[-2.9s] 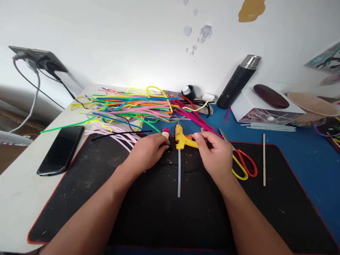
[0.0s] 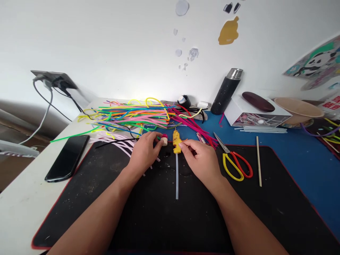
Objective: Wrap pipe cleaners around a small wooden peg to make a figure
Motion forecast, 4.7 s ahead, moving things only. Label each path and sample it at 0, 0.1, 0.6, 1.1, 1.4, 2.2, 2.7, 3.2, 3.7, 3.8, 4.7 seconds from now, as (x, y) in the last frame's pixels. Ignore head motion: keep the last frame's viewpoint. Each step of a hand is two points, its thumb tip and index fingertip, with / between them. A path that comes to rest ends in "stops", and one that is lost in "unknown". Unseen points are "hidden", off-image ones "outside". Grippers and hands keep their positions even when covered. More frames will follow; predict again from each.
left hand: (162, 140)/(163, 139) (162, 139)/(161, 136) (161, 140)/(163, 138) (158, 138)/(160, 135) (157, 138)/(159, 134) (163, 139)/(165, 137) (171, 147)/(170, 150) (174, 148)/(171, 154) (174, 148)/(172, 153) (172, 144)/(169, 151) (167, 143)/(163, 130)
right hand: (181, 144)/(180, 148) (180, 145)/(178, 149) (175, 150)/(173, 151) (170, 153)/(171, 155) (170, 154)/(171, 154) (167, 149)/(170, 152) (173, 146)/(175, 149) (174, 146)/(173, 149) (173, 147)/(174, 150) (175, 146)/(176, 150) (178, 144)/(177, 148)

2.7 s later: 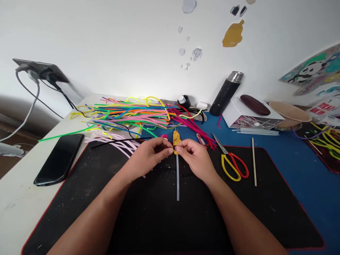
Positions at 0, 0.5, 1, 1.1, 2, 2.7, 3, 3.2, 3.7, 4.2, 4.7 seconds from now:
cream and magenta pipe cleaner figure: (165, 137) (165, 137) (165, 137) (165, 137) (164, 141) (164, 137) (171, 143) (174, 146) stops
left hand: (175, 149)/(172, 151) (177, 151)/(173, 155) (178, 150)/(174, 155) (175, 146)/(172, 152) (168, 144)/(163, 130) (167, 144)/(166, 129) (177, 153)/(175, 136) (180, 156)/(178, 139) (178, 155)/(176, 138) stops

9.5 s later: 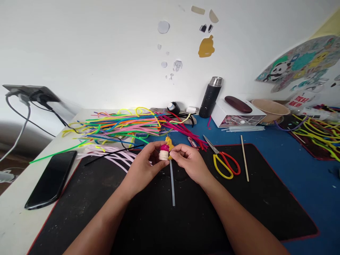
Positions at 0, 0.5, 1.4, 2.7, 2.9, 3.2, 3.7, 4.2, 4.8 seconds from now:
cream and magenta pipe cleaner figure: (164, 152) (164, 153) (165, 153) (155, 151) (156, 152) (158, 150) (156, 149) stops
left hand: (168, 161)/(166, 145) (168, 160)/(166, 145) (169, 161)/(166, 145) (157, 156)/(157, 145) (158, 157)/(157, 145) (159, 148)/(157, 143) (171, 157)/(169, 157) (169, 156)/(168, 158) (169, 155)/(168, 159)

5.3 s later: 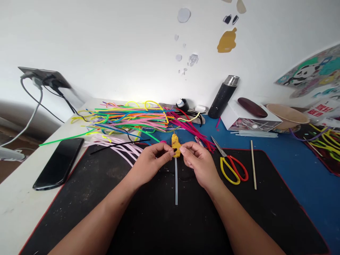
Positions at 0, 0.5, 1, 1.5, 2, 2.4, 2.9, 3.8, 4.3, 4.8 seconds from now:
cream and magenta pipe cleaner figure: (163, 143) (163, 143) (163, 143) (163, 143) (163, 143) (163, 143) (163, 143) (164, 147) (172, 145) (175, 148)
left hand: (176, 152)/(173, 157) (176, 153)/(172, 155) (177, 151)/(173, 160) (177, 153)/(174, 160) (177, 153)/(173, 157) (178, 155)/(173, 161) (178, 154)/(173, 163) (163, 151)/(168, 138) (173, 155)/(170, 133) (176, 157)/(174, 135)

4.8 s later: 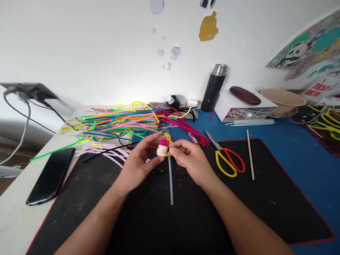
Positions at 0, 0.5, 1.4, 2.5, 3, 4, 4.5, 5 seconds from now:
cream and magenta pipe cleaner figure: (163, 148) (163, 149) (157, 145) (156, 146) (157, 146) (148, 142) (149, 143) (153, 145)
left hand: (165, 157)/(162, 134) (163, 157)/(161, 135) (160, 153)/(155, 130) (162, 153)/(160, 136) (163, 154)/(161, 138) (154, 144)/(152, 134) (155, 145)/(154, 134) (160, 151)/(158, 136)
right hand: (169, 148)/(169, 151) (169, 147)/(170, 151) (170, 145)/(172, 150) (169, 146)/(172, 150) (169, 146)/(170, 149) (165, 159)/(163, 162) (167, 164)/(164, 167) (168, 151)/(165, 153)

